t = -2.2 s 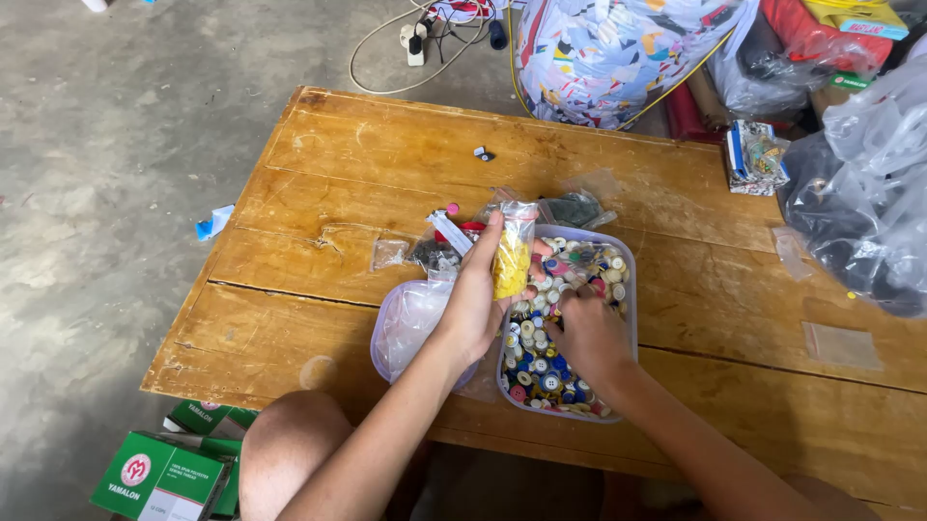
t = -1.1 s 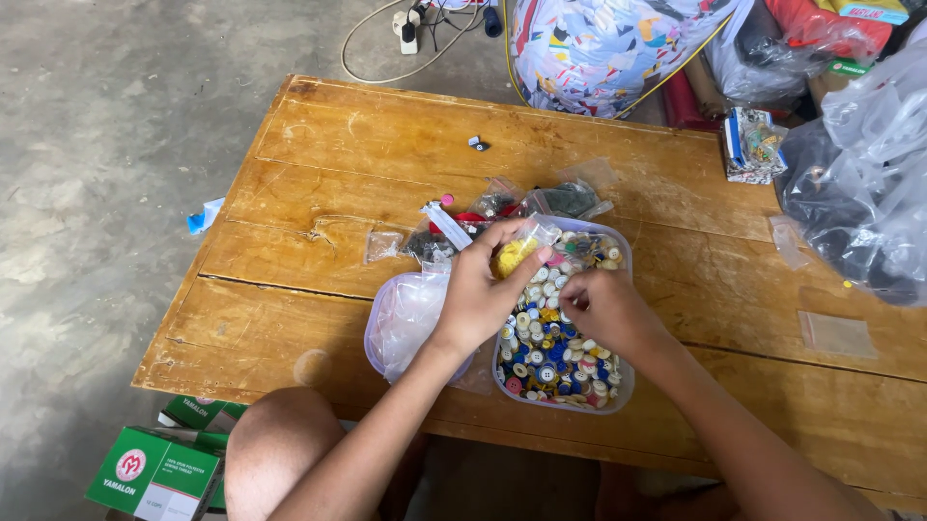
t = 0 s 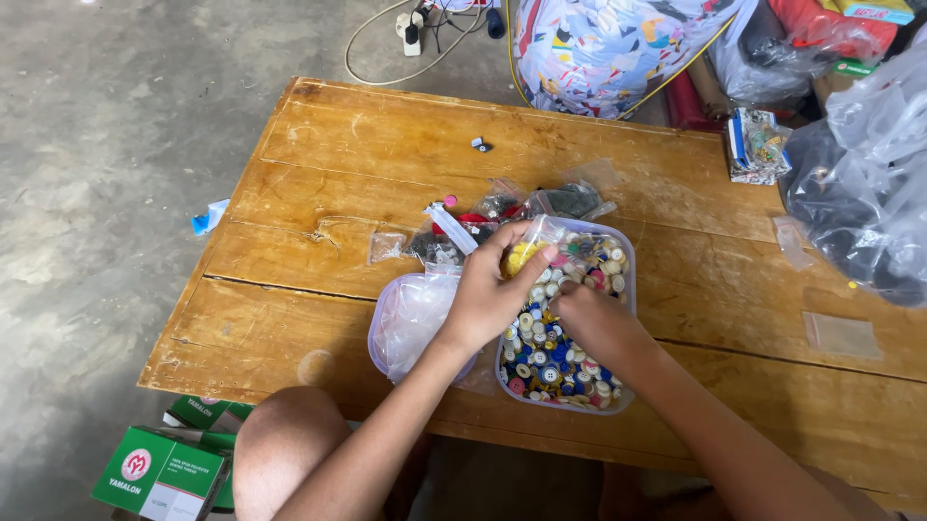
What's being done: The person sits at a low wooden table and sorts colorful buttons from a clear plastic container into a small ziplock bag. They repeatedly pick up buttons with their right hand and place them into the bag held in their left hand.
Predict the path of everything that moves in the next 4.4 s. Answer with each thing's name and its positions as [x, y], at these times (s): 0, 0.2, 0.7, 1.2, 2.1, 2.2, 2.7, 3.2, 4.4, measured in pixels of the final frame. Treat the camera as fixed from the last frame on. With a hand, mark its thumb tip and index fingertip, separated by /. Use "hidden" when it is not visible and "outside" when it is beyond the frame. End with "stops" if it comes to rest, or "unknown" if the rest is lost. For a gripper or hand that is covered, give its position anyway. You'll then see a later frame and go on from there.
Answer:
small ziplock bag of yellow buttons: [529, 249] [528, 248] [529, 247] [545, 262] [574, 247] [571, 237] [574, 240] [577, 241] [571, 260]
small yellow button: hidden hidden [559, 315] [596, 245] hidden hidden hidden hidden hidden
left hand: [555, 248]/[544, 225] [554, 246]/[546, 226] [554, 246]/[547, 226] [571, 275]/[561, 244] [582, 281]/[570, 246] [571, 268]/[554, 232] [578, 267]/[563, 233] [571, 247]/[567, 230] [595, 282]/[595, 251]
right hand: [559, 321]/[567, 318] [563, 321]/[568, 318] [557, 319]/[559, 318] [601, 262]/[596, 247] [619, 243]/[614, 240] [621, 239]/[615, 234] [610, 246]/[611, 232] [610, 243]/[608, 243] [605, 248]/[606, 239]

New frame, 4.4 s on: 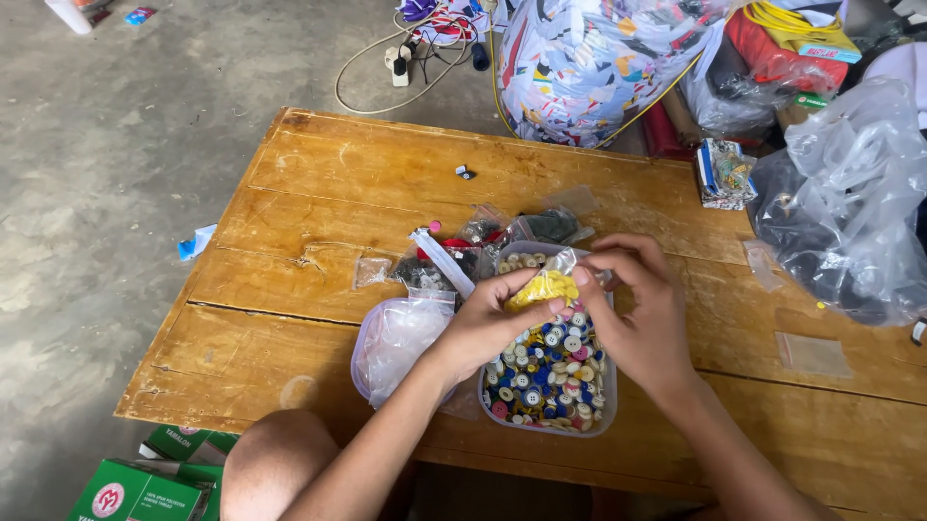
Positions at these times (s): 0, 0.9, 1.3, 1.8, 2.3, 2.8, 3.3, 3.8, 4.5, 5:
small ziplock bag of yellow buttons: [547, 284] [502, 262] [495, 261] [497, 263] [498, 264] [511, 268] [536, 284] [564, 271] [550, 267] [550, 285]
left hand: [570, 305]/[571, 274] [536, 269]/[529, 254] [493, 247]/[506, 239] [489, 244]/[510, 232] [486, 239]/[511, 237] [502, 237]/[529, 232] [554, 275]/[557, 249] [560, 292]/[554, 270] [550, 287]/[542, 261] [564, 316]/[566, 285]
right hand: [579, 272]/[580, 263] [544, 339]/[542, 321] [503, 383]/[492, 369] [541, 338]/[540, 321] [517, 362]/[514, 351] [519, 333]/[516, 331] [581, 263]/[578, 259] [594, 256]/[598, 249] [576, 265]/[573, 248] [577, 269]/[569, 273]

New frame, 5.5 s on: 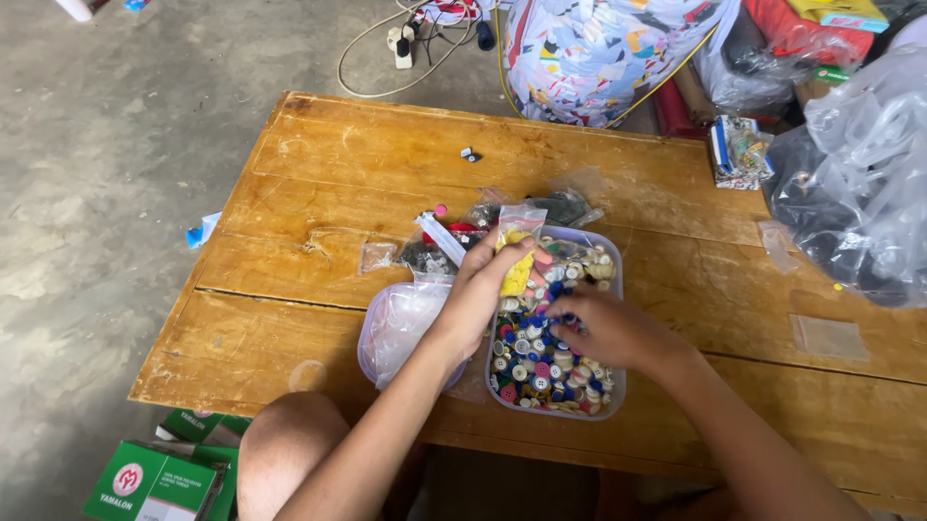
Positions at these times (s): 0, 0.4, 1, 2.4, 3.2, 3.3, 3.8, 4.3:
right hand: [553, 331]/[550, 321] [562, 354]/[582, 370] [558, 361]/[558, 359] [576, 360]/[571, 353] [569, 359]/[568, 354] [571, 359]/[568, 355] [584, 303]/[581, 297] [583, 363]/[583, 354]

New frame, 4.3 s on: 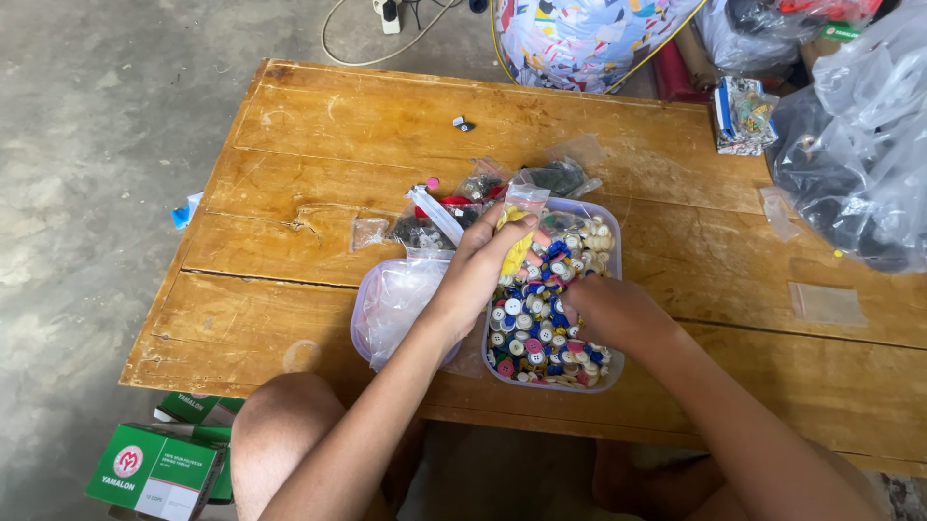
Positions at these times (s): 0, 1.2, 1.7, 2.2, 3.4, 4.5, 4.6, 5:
small ziplock bag of yellow buttons: [517, 232] [518, 232] [518, 231] [517, 233] [516, 228] [531, 239] [531, 239] [552, 262]
small yellow button: hidden hidden hidden hidden hidden [582, 255] [596, 240] [605, 218]
left hand: [533, 219]/[541, 218] [532, 220]/[542, 216] [536, 218]/[543, 216] [534, 217]/[542, 218] [532, 215]/[541, 214] [566, 259]/[560, 234] [562, 259]/[555, 234] [548, 225]/[577, 247]
right hand: [580, 336]/[580, 327] [588, 322]/[587, 321] [567, 332]/[565, 327] [566, 335]/[563, 330] [551, 335]/[564, 327] [585, 270]/[576, 254] [597, 256]/[591, 238] [607, 229]/[606, 212]

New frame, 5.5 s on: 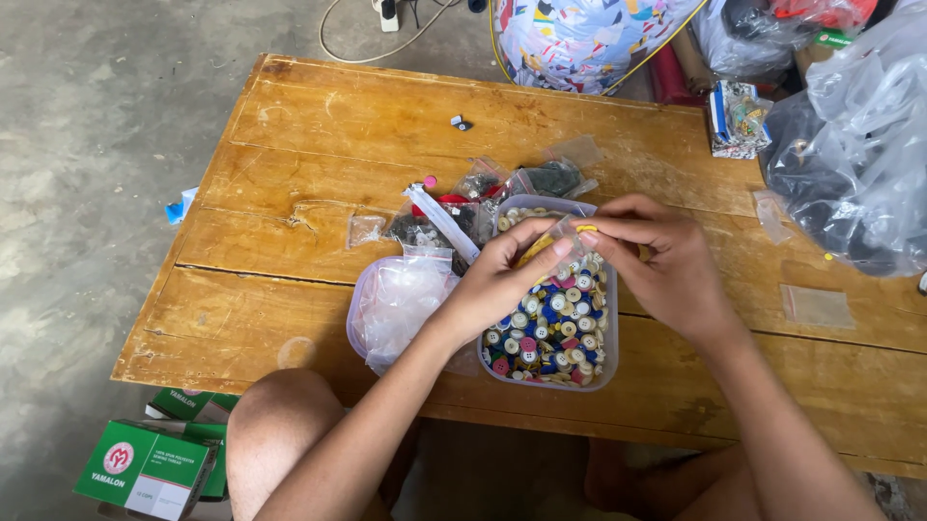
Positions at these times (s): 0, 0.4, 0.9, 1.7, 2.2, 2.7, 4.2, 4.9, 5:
small ziplock bag of yellow buttons: [550, 246] [548, 253] [557, 214] [556, 238] [522, 223] [487, 221] [442, 195] [470, 220] [476, 222]
small yellow button: [587, 229] [581, 214] [575, 196] hidden hidden hidden hidden hidden hidden
left hand: [570, 237]/[578, 220] [545, 235]/[564, 205] [562, 250]/[548, 208] [554, 228]/[548, 234] [540, 211]/[548, 196] [499, 201]/[493, 188] [468, 187]/[461, 180] [454, 190]/[473, 185] [456, 187]/[478, 185]
right hand: [582, 235]/[574, 219] [581, 237]/[570, 225] [613, 217]/[604, 212] [587, 228]/[583, 215] [562, 255]/[558, 228] [536, 351]/[524, 289] [531, 230]/[508, 224] [533, 312]/[533, 297] [536, 304]/[536, 284]

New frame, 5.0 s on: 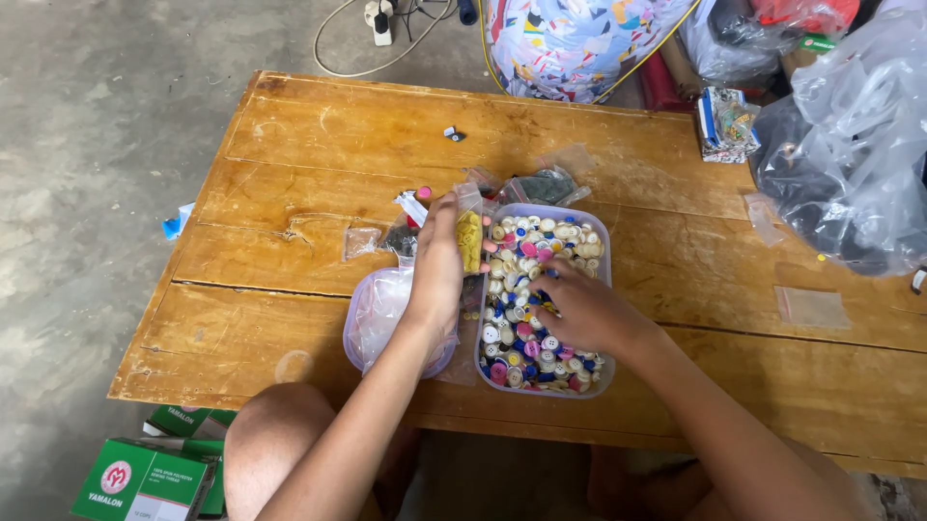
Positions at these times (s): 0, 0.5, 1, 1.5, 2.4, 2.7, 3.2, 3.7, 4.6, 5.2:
small ziplock bag of yellow buttons: [469, 232] [473, 233] [496, 244] [497, 243] [498, 242] [500, 241] [501, 240] [502, 240] [531, 255] [534, 251]
small yellow button: hidden hidden hidden hidden hidden hidden [523, 323] [522, 324] [573, 233] hidden
left hand: [448, 198]/[471, 195] [453, 195]/[480, 202] [488, 203]/[503, 215] [489, 205]/[505, 218] [492, 205]/[508, 219] [492, 205]/[508, 219] [493, 206]/[508, 218] [494, 205]/[510, 220] [573, 274]/[561, 236] [573, 273]/[561, 238]
right hand: [532, 311]/[531, 292] [521, 345]/[515, 345] [533, 315]/[538, 310] [534, 322]/[531, 309] [531, 320]/[535, 318] [533, 321]/[540, 324] [525, 331]/[529, 328] [519, 334]/[528, 330] [575, 249]/[569, 230] [562, 247]/[554, 256]

